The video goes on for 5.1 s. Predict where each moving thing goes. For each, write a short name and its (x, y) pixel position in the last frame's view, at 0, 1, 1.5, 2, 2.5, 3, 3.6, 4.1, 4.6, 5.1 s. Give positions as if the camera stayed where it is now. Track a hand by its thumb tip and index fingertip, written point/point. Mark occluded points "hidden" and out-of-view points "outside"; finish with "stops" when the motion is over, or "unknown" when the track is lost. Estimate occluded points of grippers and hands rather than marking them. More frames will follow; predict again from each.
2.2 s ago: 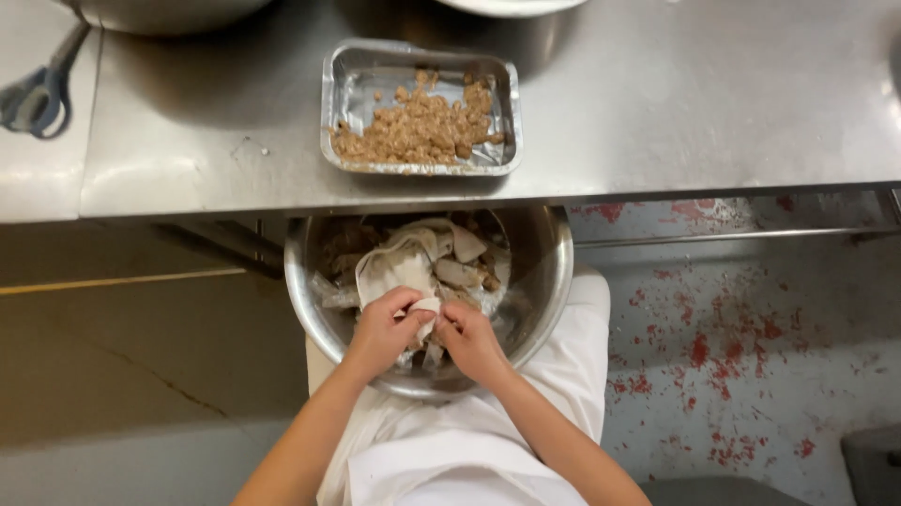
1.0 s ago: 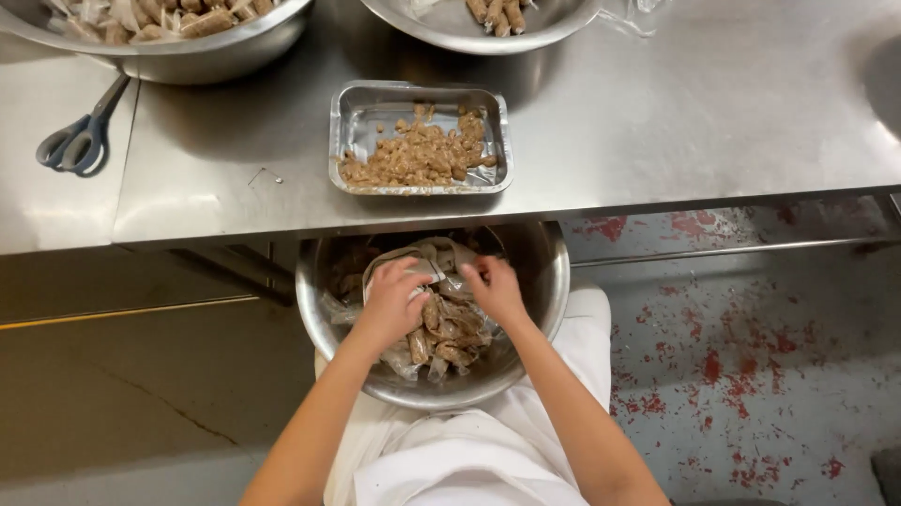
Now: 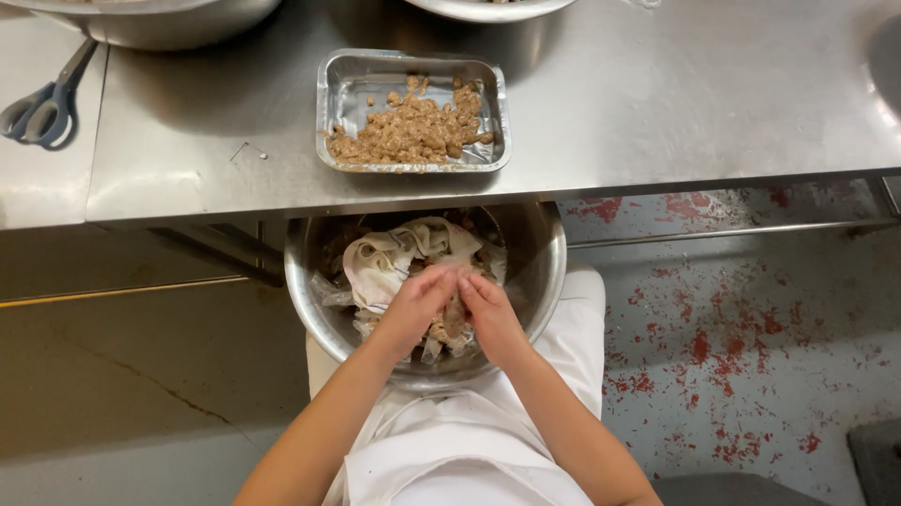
white cloth with dark stripes: (390, 257) (390, 257) (390, 257) (390, 257) (390, 257) (390, 257) (390, 257) (390, 257) (433, 289) (401, 262)
small plastic-wrapped sausage: (455, 312) (466, 348) (466, 329) (541, 305) (443, 296) (442, 290) (443, 330) (448, 332) (434, 313) (414, 299)
left hand: (454, 266)/(468, 275) (436, 299)/(457, 305) (457, 312)/(460, 307) (375, 149)/(385, 147) (445, 297)/(456, 311) (435, 289)/(436, 278) (438, 323)/(440, 318) (431, 280)/(435, 277) (427, 299)/(429, 283) (414, 289)/(378, 239)
right hand: (464, 282)/(455, 293) (458, 324)/(448, 331) (460, 314)/(451, 319) (543, 288)/(528, 307) (425, 293)/(428, 284) (446, 302)/(446, 294) (444, 321)/(446, 309) (450, 305)/(439, 310) (439, 306)/(437, 314) (424, 281)/(410, 272)

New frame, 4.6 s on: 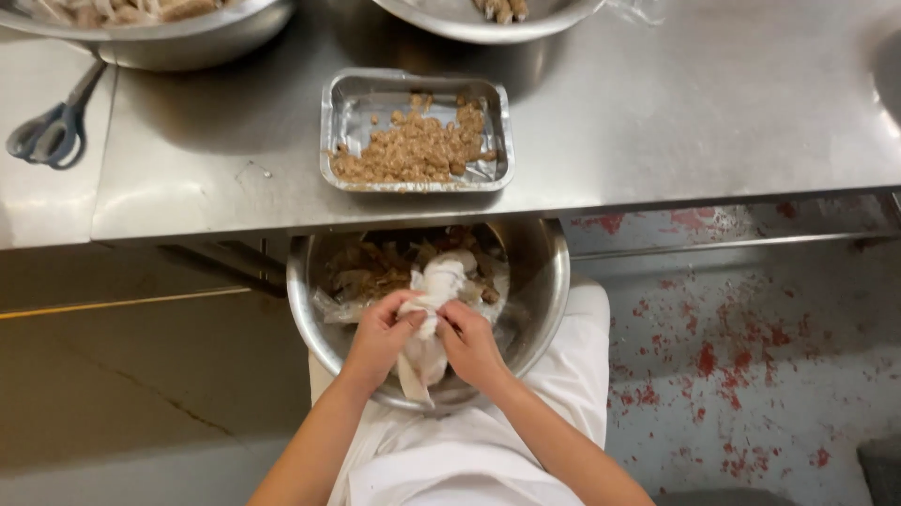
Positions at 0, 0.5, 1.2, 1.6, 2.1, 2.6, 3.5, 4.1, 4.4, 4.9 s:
white cloth with dark stripes: (431, 302) (399, 276) (369, 287) stops
small plastic-wrapped sausage: (432, 326) (412, 312) hidden hidden hidden hidden hidden hidden hidden hidden
small plastic-wrapped sausage: hidden hidden (480, 275) (468, 328) (472, 333) (523, 301) (512, 314) (444, 330) (449, 336) (445, 347)
left hand: (425, 312)/(427, 296) (412, 302)/(376, 251) (470, 287)/(471, 289) (451, 243)/(458, 252) (458, 311)/(477, 281) (430, 230)/(432, 230) (348, 210)/(366, 158) (424, 289)/(435, 301) (443, 319)/(444, 313) (439, 336)/(439, 332)
right hand: (438, 318)/(435, 327) (423, 293)/(409, 283) (484, 264)/(480, 243) (467, 293)/(460, 299) (460, 308)/(449, 317) (522, 299)/(513, 317) (507, 312)/(497, 318) (446, 297)/(442, 300) (453, 318)/(452, 313) (445, 331)/(447, 323)

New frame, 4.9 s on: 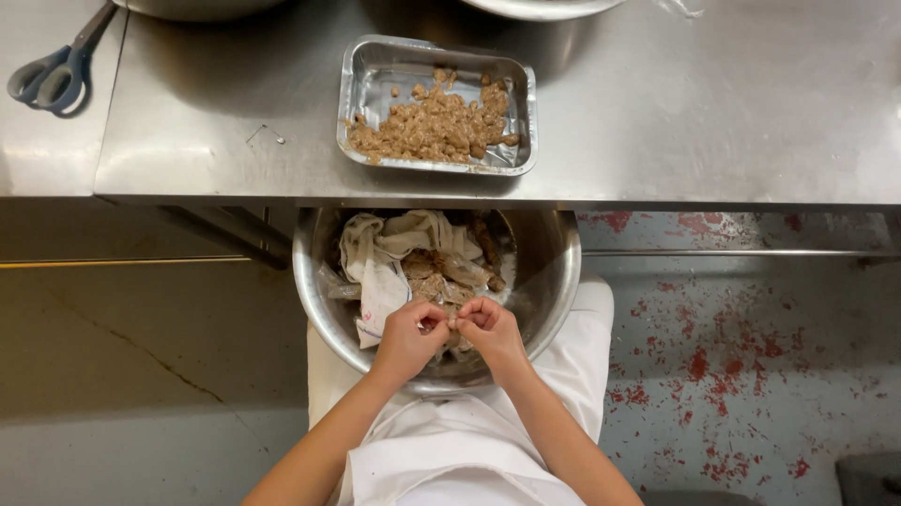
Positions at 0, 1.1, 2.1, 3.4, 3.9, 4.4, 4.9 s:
white cloth with dark stripes: (380, 257) (434, 288) (444, 268) stops
small plastic-wrapped sausage: hidden hidden hidden (475, 333) (580, 305) (467, 274) (502, 295)
left hand: (448, 325)/(448, 322) (436, 308)/(434, 297) (432, 250)/(446, 221) (464, 319)/(462, 320) (416, 156)/(442, 120) (489, 304)/(501, 321) (498, 311)/(494, 278)
right hand: (454, 322)/(457, 313) (447, 316)/(438, 322) (471, 278)/(468, 287) (474, 316)/(473, 331) (579, 294)/(560, 305) (494, 269)/(485, 272) (507, 277)/(496, 284)

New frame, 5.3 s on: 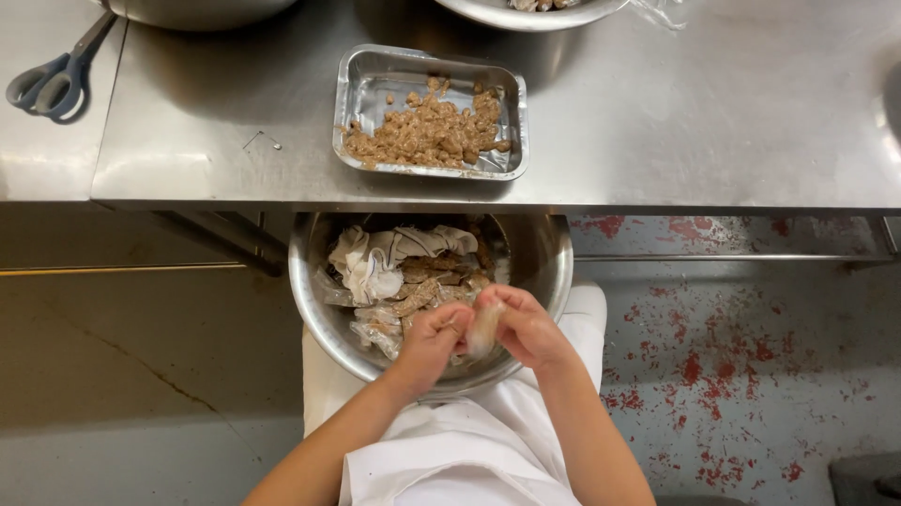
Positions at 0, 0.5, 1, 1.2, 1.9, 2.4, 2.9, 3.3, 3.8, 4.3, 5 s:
white cloth with dark stripes: (383, 256) (383, 256) (383, 256) (383, 256) (383, 256) (384, 252) (418, 293) (385, 255) stops
small plastic-wrapped sausage: (483, 330) (462, 325) (449, 341) (449, 344) (444, 350) (451, 337) (423, 329) hidden hidden hidden hidden
left hand: (473, 310)/(483, 324) (460, 318)/(459, 309) (446, 337)/(449, 325) (449, 334)/(449, 326) (440, 330)/(444, 328) (387, 297)/(384, 295) (389, 286)/(398, 289) (445, 319)/(443, 289) (454, 314)/(470, 286) (430, 275)/(444, 268) (440, 290)/(449, 273)
right hand: (482, 296)/(479, 304) (464, 314)/(464, 309) (453, 330)/(455, 320) (452, 331)/(454, 324) (442, 334)/(442, 331) (456, 311)/(444, 314) (420, 322)/(413, 322) (476, 291)/(479, 296) (481, 301)/(486, 309) (456, 294)/(444, 289) (454, 314)/(444, 322)

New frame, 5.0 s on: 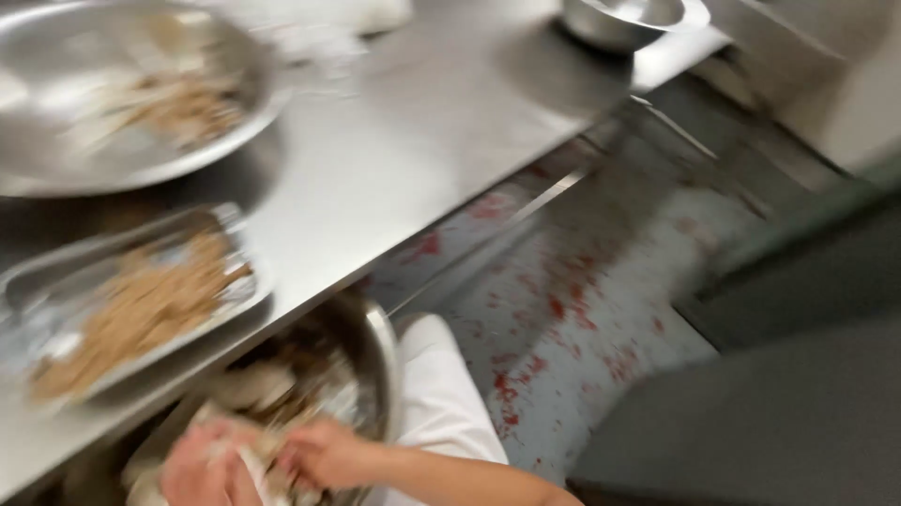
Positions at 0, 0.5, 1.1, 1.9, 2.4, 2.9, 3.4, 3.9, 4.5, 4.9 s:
white cloth with dark stripes: (232, 408) (232, 408) (232, 408) (232, 408) (232, 408) (232, 408) (232, 408) (172, 460) (199, 498) outside
small plastic-wrapped sausage: (275, 461) (302, 438) (339, 406) (291, 467) (297, 491) (287, 494) (292, 505) (295, 500) outside hidden
left hand: (235, 461)/(234, 437) (289, 473)/(289, 465) (129, 370)/(111, 340) (240, 464)/(235, 450) (261, 474)/(276, 478) (266, 488)/(266, 483) (280, 500)/(280, 493) (221, 475)/(211, 456) outside/(208, 500) (259, 490)/(243, 455)
right hand: (288, 455)/(282, 471) (299, 455)/(309, 468) (329, 407)/(331, 428) (265, 425)/(266, 436) (282, 447)/(281, 454) (282, 474)/(274, 474) (286, 494)/(279, 490) (278, 478)/(271, 490) outside (270, 414)/(262, 419)

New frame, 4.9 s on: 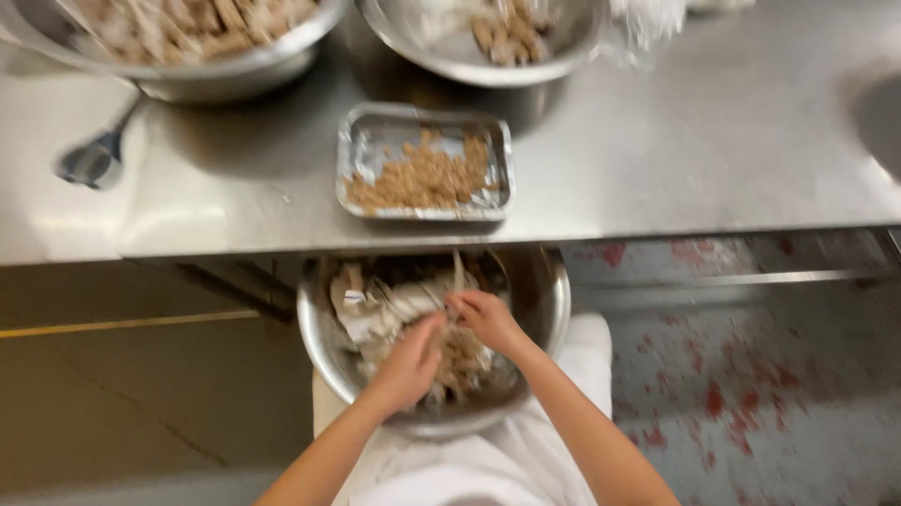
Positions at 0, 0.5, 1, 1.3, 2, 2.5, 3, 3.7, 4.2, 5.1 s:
small plastic-wrapped sausage: hidden hidden (475, 373) (466, 383) (472, 372) (561, 356) (501, 329) (429, 340) (449, 360) (435, 357)
left hand: (437, 353)/(440, 320) (407, 308)/(412, 291) (446, 287)/(453, 307) (424, 282)/(432, 304) (467, 357)/(462, 352) (424, 208)/(424, 182) (383, 286)/(389, 274) (384, 319)/(386, 312) (376, 205)/(377, 181) (438, 326)/(448, 333)
right hand: (463, 306)/(454, 305) (486, 291)/(486, 291) (466, 335)/(456, 338) (465, 351)/(453, 360) (470, 355)/(472, 366) (554, 335)/(541, 352) (499, 313)/(494, 325) (417, 344)/(426, 351) (432, 344)/(438, 359) (447, 341)/(443, 337)

